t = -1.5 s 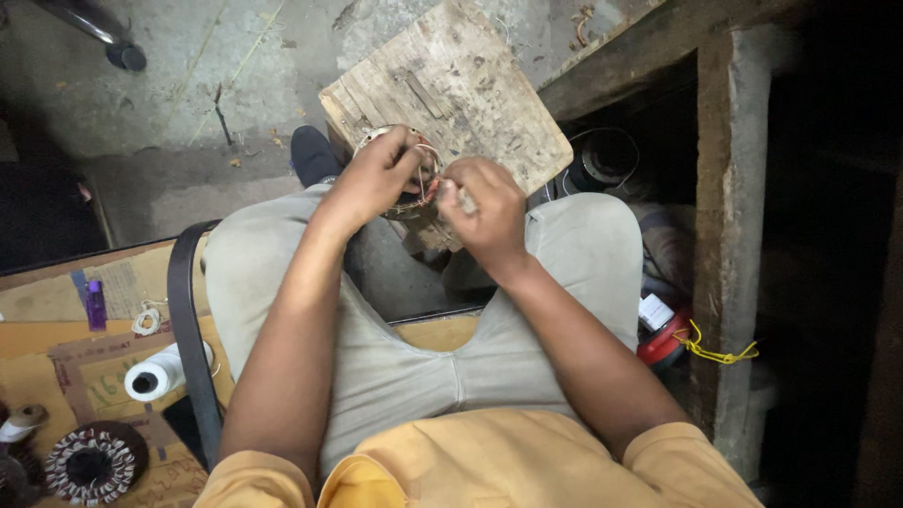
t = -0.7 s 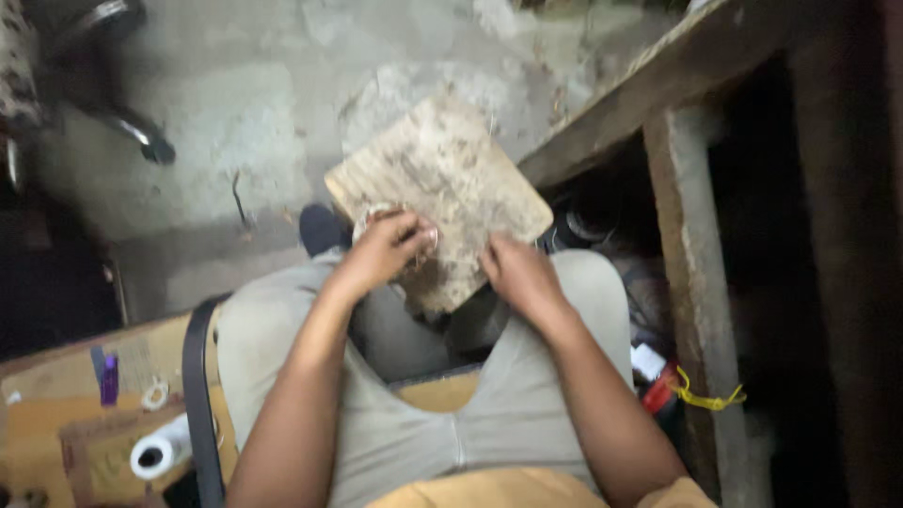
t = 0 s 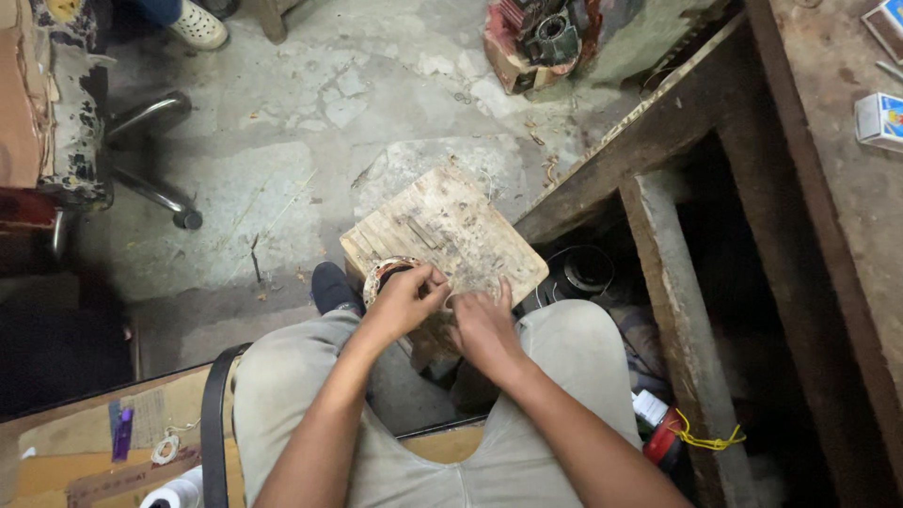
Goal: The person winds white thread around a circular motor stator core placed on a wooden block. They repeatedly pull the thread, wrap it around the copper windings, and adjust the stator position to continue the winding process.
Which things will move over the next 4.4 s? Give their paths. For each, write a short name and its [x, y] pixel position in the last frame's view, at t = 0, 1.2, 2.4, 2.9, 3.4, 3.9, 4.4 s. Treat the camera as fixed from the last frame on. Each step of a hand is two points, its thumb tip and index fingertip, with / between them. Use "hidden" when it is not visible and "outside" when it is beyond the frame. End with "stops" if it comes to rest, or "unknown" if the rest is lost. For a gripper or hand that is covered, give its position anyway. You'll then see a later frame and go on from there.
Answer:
length of white thread: [450, 301] [440, 290] [426, 322] [427, 318] [423, 316] [431, 313] [431, 305]
left hand: [447, 290]/[441, 290] [439, 284]/[433, 284] [432, 289]/[433, 284] [429, 290]/[433, 280] [425, 291]/[425, 280] [429, 292]/[425, 282] [432, 300]/[430, 289]
right hand: [451, 328]/[455, 305] [458, 297]/[453, 316] [440, 336]/[446, 332] [431, 302]/[438, 289] [429, 310]/[434, 303] [446, 309]/[457, 297] [423, 332]/[432, 325]

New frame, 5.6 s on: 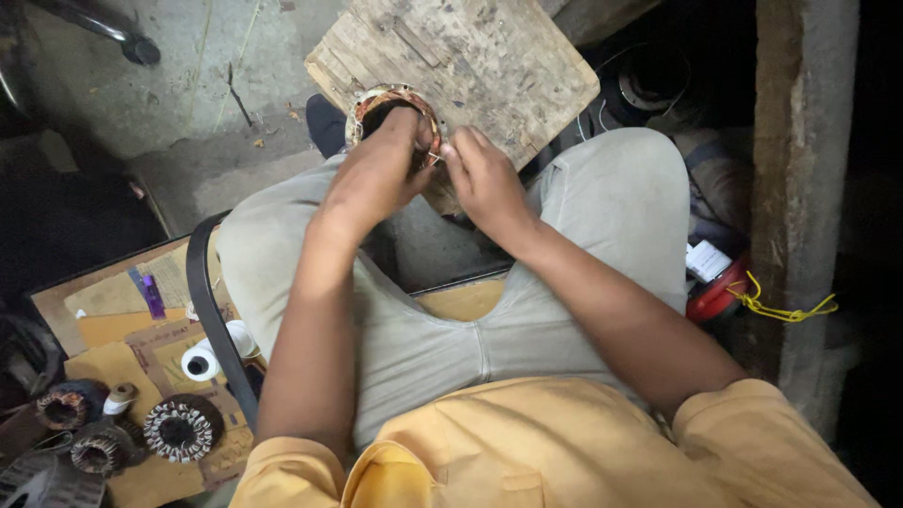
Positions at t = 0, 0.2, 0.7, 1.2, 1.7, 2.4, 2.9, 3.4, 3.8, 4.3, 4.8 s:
length of white thread: [436, 157] [438, 156] [446, 159] [457, 151] [458, 144] [464, 142] [447, 127] [456, 126] [465, 107] [500, 68] [508, 116]
left hand: [432, 169]/[420, 133] [429, 167]/[418, 136] [425, 159]/[427, 138] [428, 155]/[433, 135] [433, 156]/[433, 136] [433, 148]/[437, 140] [434, 148]/[438, 143] [450, 147]/[437, 142] [449, 138]/[435, 140] [441, 125]/[430, 135] [436, 120]/[425, 133]
right hand: [449, 147]/[455, 150] [447, 154]/[461, 156] [456, 164]/[468, 163] [462, 154]/[471, 159] [460, 145]/[464, 155] [474, 143]/[473, 160] [450, 121]/[453, 143] [459, 119]/[461, 138] [505, 61]/[486, 76] [575, 22]/[574, 29] [534, 71]/[534, 54]

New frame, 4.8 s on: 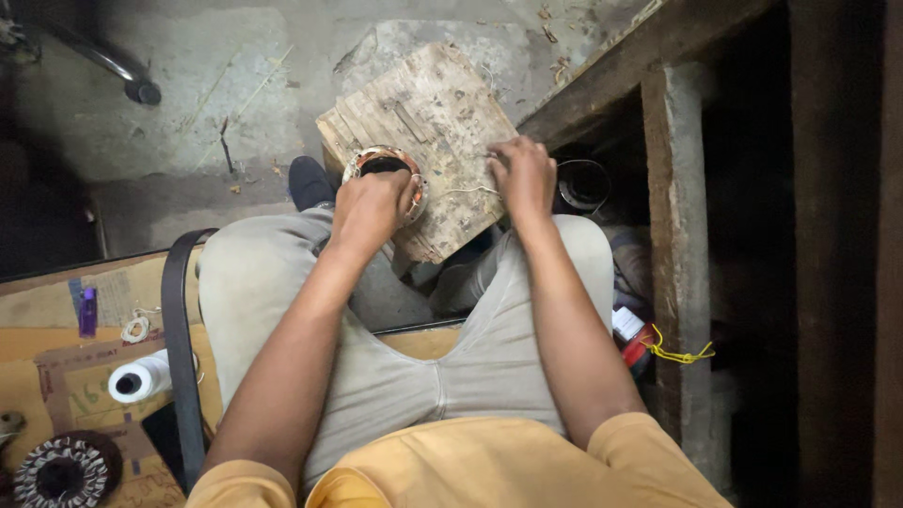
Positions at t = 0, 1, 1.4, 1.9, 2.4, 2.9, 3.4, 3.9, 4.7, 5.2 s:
length of white thread: [468, 190] [463, 142] [432, 180] [425, 183] [421, 188] [423, 187] [421, 185] [420, 182] [429, 190] [410, 168]
left hand: [415, 180]/[403, 190] [409, 173]/[398, 184] [409, 175]/[399, 182] [406, 175]/[400, 181] [406, 175]/[397, 185] [406, 173]/[398, 182] [408, 176]/[416, 188] [409, 174]/[417, 184] [415, 175]/[420, 172] [404, 170]/[412, 148]
right hand: [490, 161]/[491, 149] [519, 118]/[524, 117] [457, 201]/[453, 193] [447, 209]/[445, 201] [439, 212]/[437, 202] [434, 211]/[441, 197] [433, 204]/[435, 183] [432, 195]/[436, 185] [460, 163]/[453, 163] [450, 120]/[448, 129]

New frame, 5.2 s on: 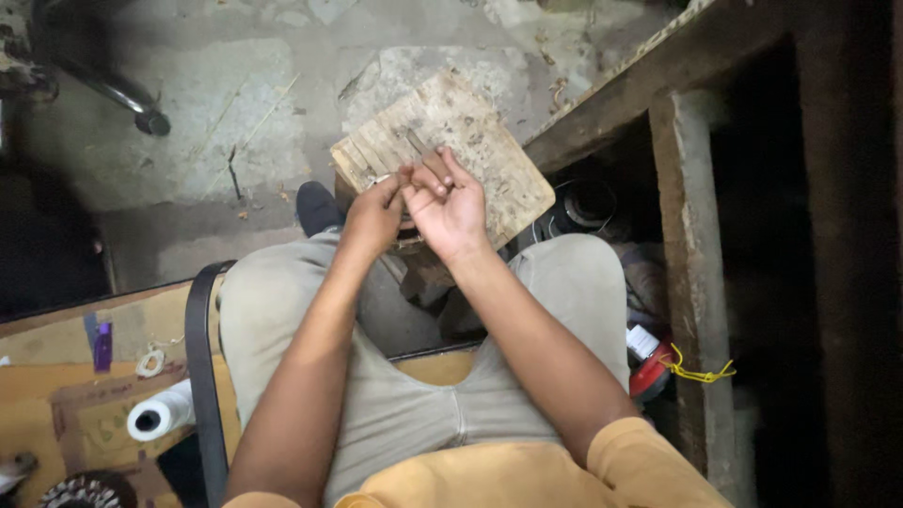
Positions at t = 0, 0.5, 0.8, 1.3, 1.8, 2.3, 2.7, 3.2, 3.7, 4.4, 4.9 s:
length of white thread: [409, 190] [465, 218] [468, 231] [452, 203] [446, 205] [444, 206] [435, 220] [435, 231] [438, 225] [445, 229] [451, 231]
left hand: [403, 192]/[410, 170] [423, 187]/[423, 192] [427, 195]/[424, 196] [427, 203]/[424, 201] [430, 206]/[431, 202] [432, 207]/[432, 202] [432, 205]/[432, 199] [430, 205]/[432, 201] [437, 213]/[426, 212] [428, 242]/[429, 228] [432, 238]/[431, 224]
right hand: [447, 143]/[445, 153] [563, 165]/[552, 167] [544, 206]/[543, 208] [463, 203]/[470, 183] [455, 210]/[468, 188] [463, 210]/[463, 193] [434, 237]/[440, 207] [431, 238]/[448, 244] [440, 224]/[449, 231] [488, 195]/[480, 225] [487, 194]/[487, 226]

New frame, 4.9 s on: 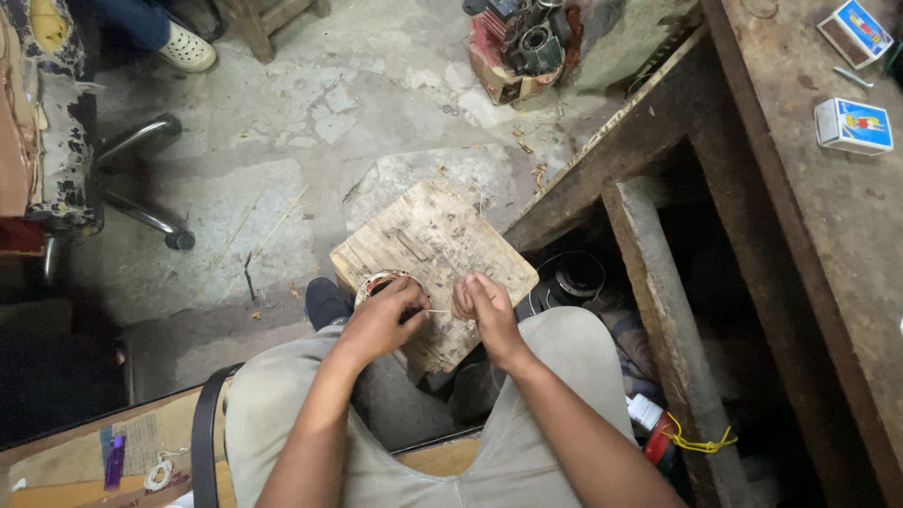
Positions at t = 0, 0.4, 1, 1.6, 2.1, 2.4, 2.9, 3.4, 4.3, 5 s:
length of white thread: [440, 312] [436, 309] [434, 303] [430, 309] [432, 311] [431, 309] [431, 300] [428, 294] [427, 308] [424, 291]
left hand: [425, 319]/[423, 305] [421, 317]/[421, 303] [424, 314]/[418, 297] [425, 311]/[418, 297] [424, 318]/[415, 296] [428, 315]/[414, 297] [407, 314]/[407, 309] [426, 311]/[419, 309] stops
right hand: [470, 276]/[473, 305] [443, 291]/[450, 304] [437, 287]/[445, 304] [433, 313]/[448, 309] [434, 311]/[449, 326] [433, 308]/[441, 322] [441, 294]/[442, 316] [426, 287]/[428, 311] [435, 308]/[434, 317] [423, 293]/[425, 313]

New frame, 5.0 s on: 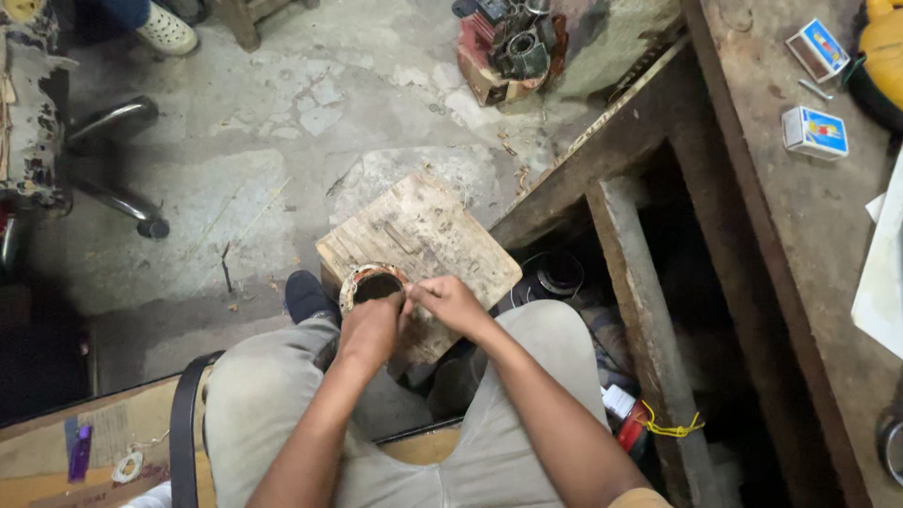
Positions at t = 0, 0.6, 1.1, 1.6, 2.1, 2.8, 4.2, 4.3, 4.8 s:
length of white thread: [409, 289] [416, 281] [423, 251] [417, 282] [413, 286] [405, 287] [400, 292] stops
left hand: [406, 307]/[400, 305] [396, 299]/[395, 295] [396, 289]/[386, 295] [397, 287]/[387, 290] [397, 287]/[391, 289] [395, 289]/[392, 287] [378, 301]/[393, 290] stops
right hand: [408, 290]/[409, 311] [432, 266]/[423, 261] [475, 251]/[476, 234] [425, 298]/[425, 291] [428, 295]/[431, 287] [419, 303]/[424, 296] [414, 300]/[413, 284] [414, 298]/[411, 284] [396, 315]/[395, 302]

